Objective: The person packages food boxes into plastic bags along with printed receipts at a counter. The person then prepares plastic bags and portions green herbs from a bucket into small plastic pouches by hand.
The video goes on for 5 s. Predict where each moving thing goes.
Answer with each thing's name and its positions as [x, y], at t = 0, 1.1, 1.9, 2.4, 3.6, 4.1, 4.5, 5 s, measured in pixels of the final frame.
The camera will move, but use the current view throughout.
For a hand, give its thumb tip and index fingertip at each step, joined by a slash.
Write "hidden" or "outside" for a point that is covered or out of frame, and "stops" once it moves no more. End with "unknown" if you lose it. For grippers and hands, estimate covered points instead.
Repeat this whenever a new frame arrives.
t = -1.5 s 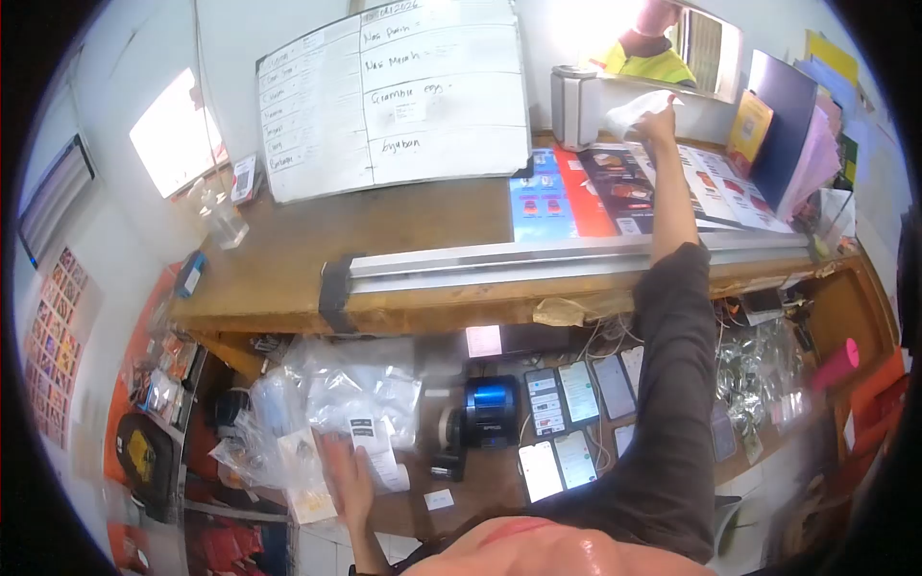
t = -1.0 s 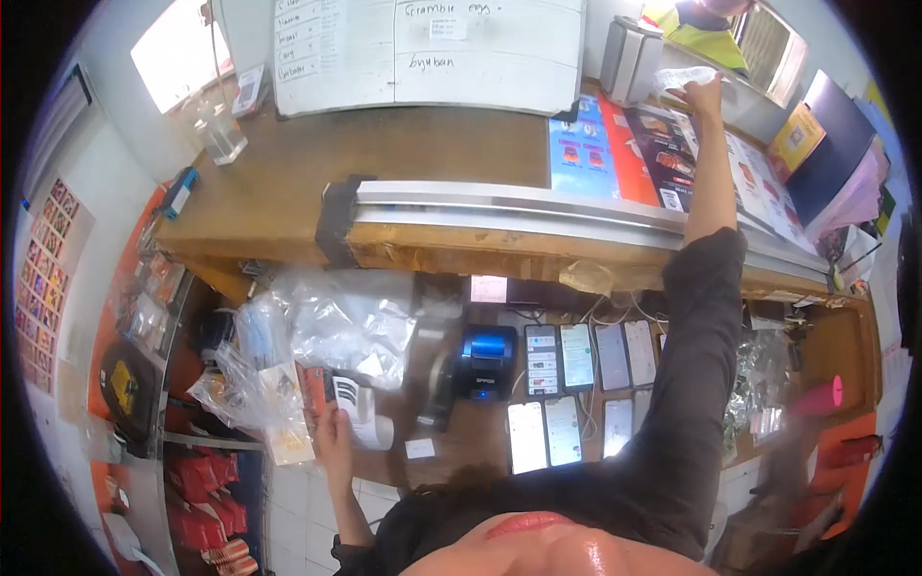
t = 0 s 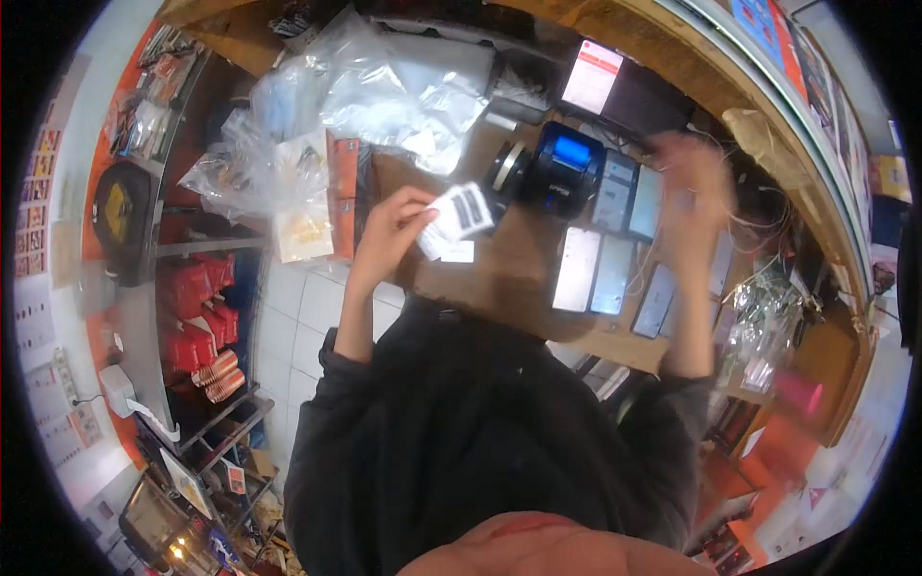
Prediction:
long printed receipt: [458, 215] [478, 259] [403, 242] [326, 239] [355, 246] hidden hidden hidden
plastic bag of food boxes: [303, 194] [303, 194] [303, 194] [303, 194] [311, 199] [859, 147] [847, 130] [853, 110]
left hand: [433, 216]/[434, 206] [465, 242]/[469, 239] [351, 222]/[363, 224] [268, 244]/[272, 240] [254, 247]/[271, 230] [286, 200]/[297, 187] unknown
right hand: [676, 168]/[669, 149] [451, 278]/[446, 286] [391, 286]/[395, 266] [316, 232]/[314, 209] [288, 149]/[300, 143] unknown

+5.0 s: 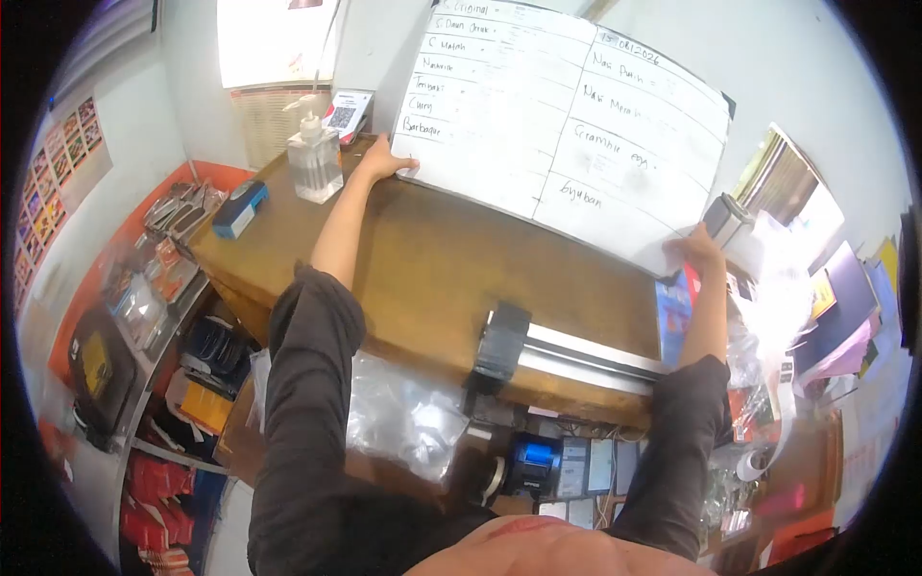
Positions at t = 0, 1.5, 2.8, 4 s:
whiteboard: [562, 127] [553, 169] hidden hidden
large clear plastic bag: hidden hidden [372, 395] outside
left hand: [414, 162]/[384, 133] [347, 376]/[348, 364] [378, 435]/[358, 399] [423, 562]/[379, 533]
right hand: [671, 237]/[681, 227] [599, 193]/[613, 179] [373, 420]/[376, 420] [621, 547]/[597, 551]

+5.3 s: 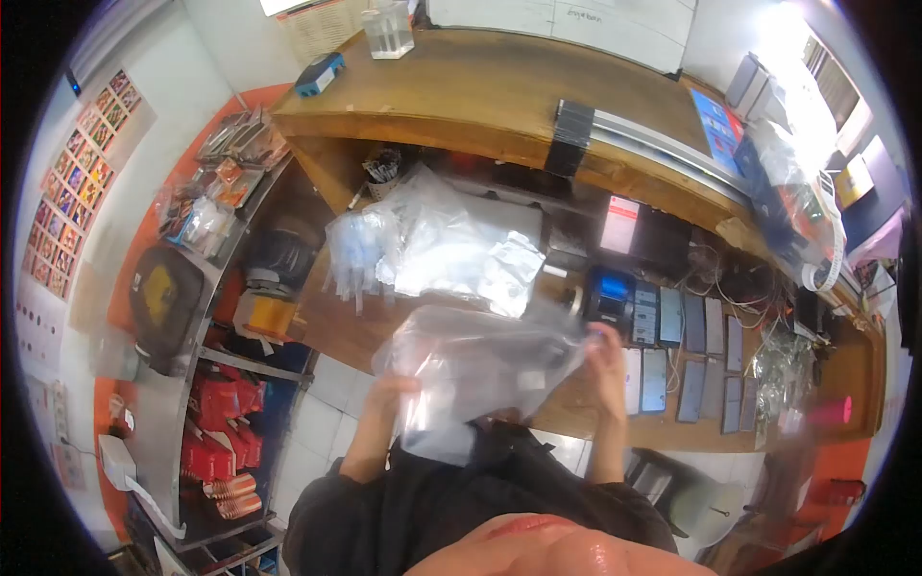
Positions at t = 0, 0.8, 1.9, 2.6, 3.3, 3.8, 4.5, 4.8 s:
large clear plastic bag: [483, 372] [487, 324] [410, 339] [511, 384] [537, 400] [426, 379] [335, 399] [391, 400]
left hand: [414, 389]/[434, 347] [388, 335]/[395, 326] [333, 351]/[321, 350] [410, 363]/[393, 347] [427, 376]/[427, 356] [318, 348]/[309, 315] [256, 390]/[252, 372] [299, 414]/[302, 407]
right hand: [584, 348]/[593, 327] [638, 317]/[642, 306] [501, 324]/[507, 314] [619, 364]/[616, 378] [650, 385]/[643, 374] [403, 347]/[399, 313] [433, 440]/[438, 420] [452, 446]/[454, 441]

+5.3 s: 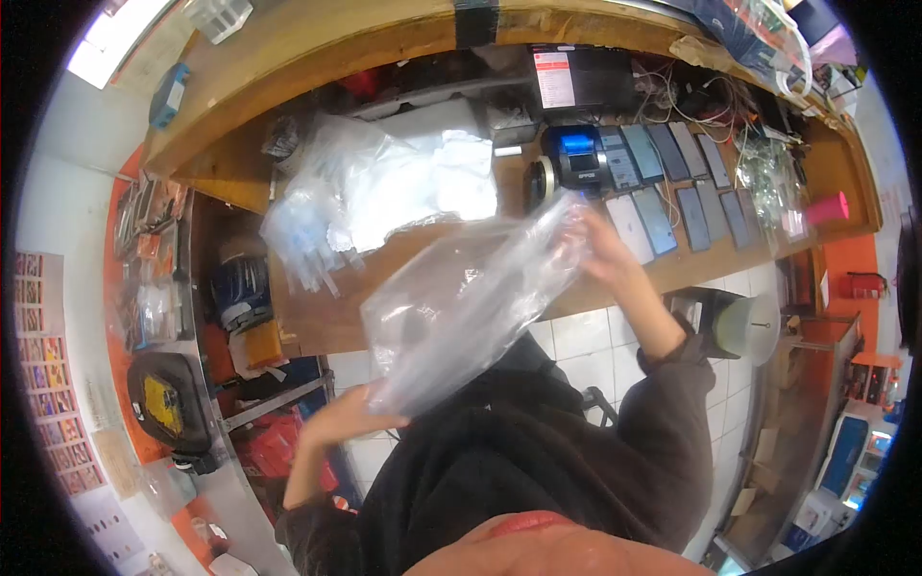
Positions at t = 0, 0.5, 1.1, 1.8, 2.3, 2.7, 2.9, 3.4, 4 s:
large clear plastic bag: [468, 307] [455, 296] [435, 338] [427, 293] [431, 306] [448, 322] [444, 311] [437, 293] [448, 308]
left hand: [399, 410]/[398, 402] [320, 329]/[325, 316] [362, 375]/[372, 349] [310, 288]/[307, 276] [379, 248]/[370, 238] [380, 278]/[373, 273] [367, 259]/[361, 249] [392, 316]/[382, 257] [411, 220]/[411, 199]
right hand: [562, 226]/[541, 233] [584, 233]/[569, 239] [536, 247]/[525, 254] [440, 289]/[428, 253] [415, 301]/[402, 279] [408, 322]/[396, 308] [410, 310]/[399, 301] [451, 271]/[447, 242] [470, 161]/[475, 163]

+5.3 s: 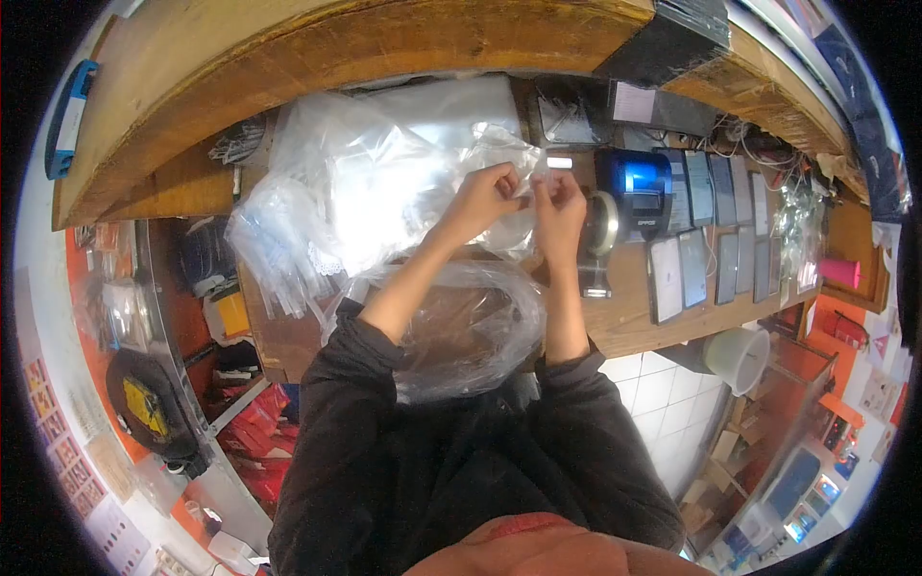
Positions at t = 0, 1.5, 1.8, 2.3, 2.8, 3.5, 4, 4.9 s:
large clear plastic bag: [458, 328] [458, 328] [458, 328] [458, 328] [440, 321] [466, 345] stops
small clear plastic bag: [507, 180] [522, 190] [543, 193] [400, 317] [443, 335] hidden hidden hidden
left hand: [526, 199]/[512, 191] [501, 181]/[483, 183] [497, 193]/[496, 166] [350, 284]/[344, 253] [439, 352]/[434, 316] [668, 368]/[656, 363] [724, 343]/[723, 346] [780, 304]/[774, 287]
right hand: [535, 176]/[543, 176] [541, 194]/[546, 198] [575, 191]/[579, 199] [413, 360]/[418, 357] [471, 343]/[481, 322] [665, 440]/[666, 432] [720, 403]/[724, 396] [763, 352]/[766, 338]

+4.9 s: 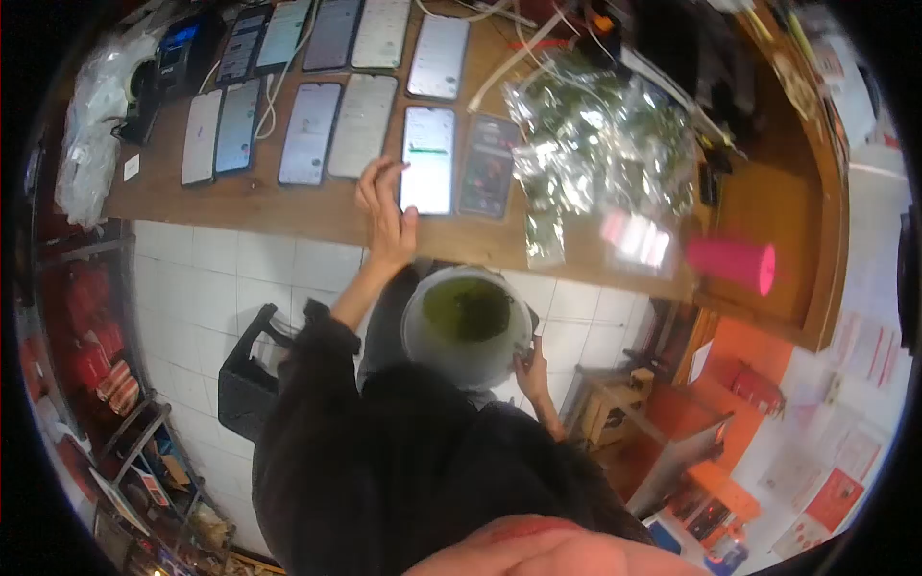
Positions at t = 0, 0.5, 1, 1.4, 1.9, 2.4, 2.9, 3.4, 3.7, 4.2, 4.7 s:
plastic bucket of green herbs: [467, 325] [435, 302] [428, 301] [461, 337] [495, 325] [504, 315] [510, 324] [527, 339] [526, 341] [514, 332] [514, 332]
pack of empty zip pouches: [638, 239] [638, 239] [638, 239] [638, 239] [638, 239] [636, 258] [642, 266] stops
small clear zip pouch: hidden hidden hidden hidden hidden hidden hidden hidden [670, 255] [536, 340] [505, 323]
left hand: [416, 200]/[401, 164] [299, 217]/[297, 208] [301, 228]/[303, 201] [344, 298]/[356, 259] [472, 330]/[472, 312] [490, 304]/[493, 284] [498, 310]/[494, 291] [515, 333]/[518, 319] [522, 337]/[526, 325] [537, 338]/[537, 329] [514, 337]/[510, 338]
right hand: [515, 355]/[530, 333] [496, 298]/[502, 267] [478, 293]/[473, 273] [521, 330]/[523, 313] [620, 285]/[622, 275] [624, 266]/[637, 244] [620, 277]/[623, 267] [625, 264]/[630, 259] [660, 262]/[662, 259] [549, 341]/[548, 337] [524, 340]/[520, 335]

